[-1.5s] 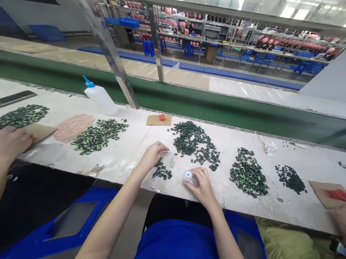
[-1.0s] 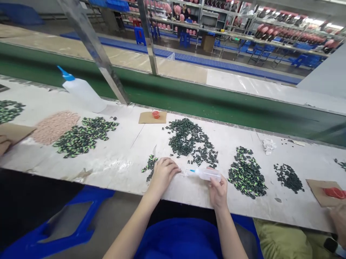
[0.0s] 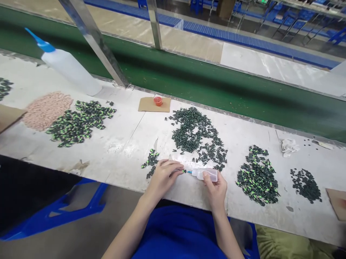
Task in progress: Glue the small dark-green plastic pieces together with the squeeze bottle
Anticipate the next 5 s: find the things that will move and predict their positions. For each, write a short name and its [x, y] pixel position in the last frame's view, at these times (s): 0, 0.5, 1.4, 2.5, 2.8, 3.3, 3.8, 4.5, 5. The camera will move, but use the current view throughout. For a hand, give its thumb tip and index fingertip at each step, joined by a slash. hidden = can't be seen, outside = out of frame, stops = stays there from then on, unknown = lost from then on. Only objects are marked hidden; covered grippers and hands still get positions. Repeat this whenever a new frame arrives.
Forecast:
small clear squeeze bottle with blue nozzle: [204, 174] [204, 173] [205, 174] [199, 181] [205, 181] stops
small black and lime-green plastic piece: [185, 171] [185, 171] [184, 171] [184, 175] [184, 175] [185, 175] [190, 186] [190, 198] [193, 207]
left hand: [182, 169]/[184, 168] [182, 169]/[184, 169] [182, 169]/[184, 168] [173, 149]/[176, 151] [184, 164]/[186, 166] [185, 184]/[190, 182] [187, 184]/[192, 185] [191, 199]/[195, 197] [196, 213]/[198, 208]
right hand: [205, 172]/[204, 176] [204, 171]/[203, 175] [205, 171]/[205, 177] [192, 183]/[199, 174] [201, 190]/[220, 182] [199, 193]/[195, 189] [194, 190]/[187, 188] [189, 200]/[187, 200] [192, 210]/[191, 212]

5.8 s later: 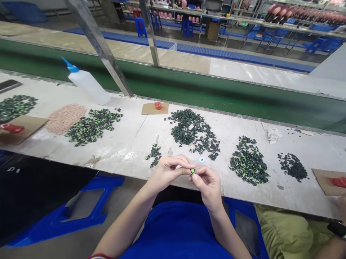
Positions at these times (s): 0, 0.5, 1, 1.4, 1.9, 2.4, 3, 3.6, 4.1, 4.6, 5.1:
small clear squeeze bottle with blue nozzle: [201, 163] [201, 163] [201, 163] [201, 163] [201, 163] [201, 162] [209, 160] [200, 158] [195, 157] stops
small black and lime-green plastic piece: [192, 171] [190, 168] [196, 158] [198, 165] hidden hidden hidden hidden hidden hidden hidden
left hand: [195, 173]/[195, 171] [192, 170]/[193, 166] [196, 157]/[197, 153] [199, 167]/[200, 164] [160, 141]/[161, 137] [161, 146]/[163, 149] [180, 154]/[185, 156] [176, 158]/[180, 149] [177, 158]/[179, 154] [177, 158]/[179, 156] [176, 159]/[179, 159]
right hand: [192, 174]/[193, 178] [189, 169]/[189, 174] [199, 161]/[193, 162] [197, 168]/[195, 173] [251, 158]/[259, 157] [196, 163]/[198, 157] [211, 159]/[209, 159] [200, 155]/[198, 161] [195, 155]/[193, 160] stops

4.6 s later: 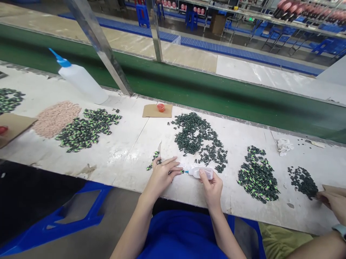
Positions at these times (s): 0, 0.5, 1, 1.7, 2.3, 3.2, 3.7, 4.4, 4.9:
small clear squeeze bottle with blue nozzle: [202, 173] [202, 173] [201, 174] [211, 174] [212, 181] stops
small black and lime-green plastic piece: [182, 172] [182, 171] [182, 172] [183, 171] [184, 171] [185, 171] [206, 160] [215, 160] [217, 161]
left hand: [180, 170]/[183, 168] [180, 170]/[182, 171] [180, 170]/[183, 171] [183, 172]/[185, 170] [193, 164]/[195, 167] [181, 170]/[184, 172] [206, 161]/[208, 160] [217, 163]/[215, 160] [216, 164]/[218, 164]
right hand: [200, 170]/[198, 173] [202, 170]/[200, 174] [201, 171]/[199, 175] [208, 180]/[214, 177] [210, 198]/[222, 197] [221, 170]/[217, 170] [219, 160]/[216, 158] [218, 161]/[216, 160] [218, 165]/[216, 158]

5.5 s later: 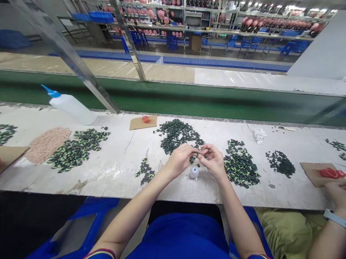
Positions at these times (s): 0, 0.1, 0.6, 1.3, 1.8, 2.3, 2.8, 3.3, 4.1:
small clear squeeze bottle with blue nozzle: [194, 173] [194, 173] [194, 173] [192, 171] [199, 167] [192, 168] stops
small black and lime-green plastic piece: [200, 151] [200, 151] [217, 157] hidden hidden hidden hidden hidden hidden
left hand: [193, 151]/[200, 154] [194, 152]/[200, 154] [189, 153]/[194, 140] [145, 157]/[149, 158] [175, 173]/[177, 170] stops
right hand: [197, 155]/[200, 147] [197, 155]/[201, 147] [217, 158]/[218, 154] [192, 177]/[194, 171] [202, 167]/[201, 164] [194, 165]/[194, 169] [193, 167]/[193, 173] stops

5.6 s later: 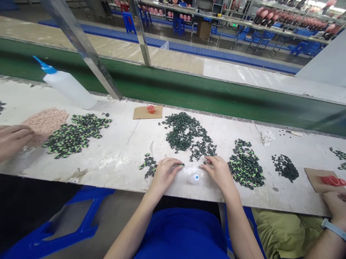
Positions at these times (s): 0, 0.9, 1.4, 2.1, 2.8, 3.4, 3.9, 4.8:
small clear squeeze bottle with blue nozzle: [194, 178] [194, 178] [194, 178] [194, 178] [194, 178] [194, 178] [198, 179] [198, 167]
small black and lime-green plastic piece: [183, 165] [192, 158] [194, 157] [197, 157] [203, 158] hidden hidden hidden
left hand: [181, 165]/[183, 165] [191, 160]/[193, 159] [193, 160]/[194, 157] [194, 157]/[198, 156] [197, 158]/[204, 159] [152, 149]/[157, 146] [159, 153]/[165, 154] [177, 168]/[179, 167]
right hand: [202, 163]/[202, 160] [195, 159]/[193, 158] [196, 159]/[195, 161] [198, 160]/[199, 159] [200, 160]/[207, 155] [230, 164]/[231, 160] [193, 182]/[198, 177] [199, 164]/[199, 169]

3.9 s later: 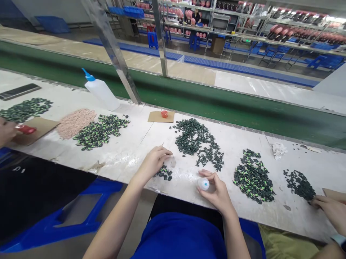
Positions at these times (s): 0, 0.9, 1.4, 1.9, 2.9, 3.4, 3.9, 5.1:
small clear squeeze bottle with blue nozzle: [203, 184] [203, 172] [203, 172] [203, 173] [212, 175] [201, 185] stops
small black and lime-green plastic piece: hidden [185, 171] [185, 171] [186, 172] [185, 171] [184, 171] [181, 164] [201, 160]
left hand: [168, 155]/[173, 156] [183, 171]/[185, 171] [183, 171]/[185, 171] [183, 171]/[185, 172] [184, 171]/[184, 172] [183, 172]/[185, 172] [180, 165]/[181, 164] [201, 163]/[201, 161]
right hand: [198, 188]/[203, 182] [204, 170]/[204, 175] [204, 170]/[203, 174] [204, 170]/[204, 174] [212, 175]/[213, 175] [199, 200]/[206, 171] [197, 166]/[193, 167] [202, 162]/[202, 158]

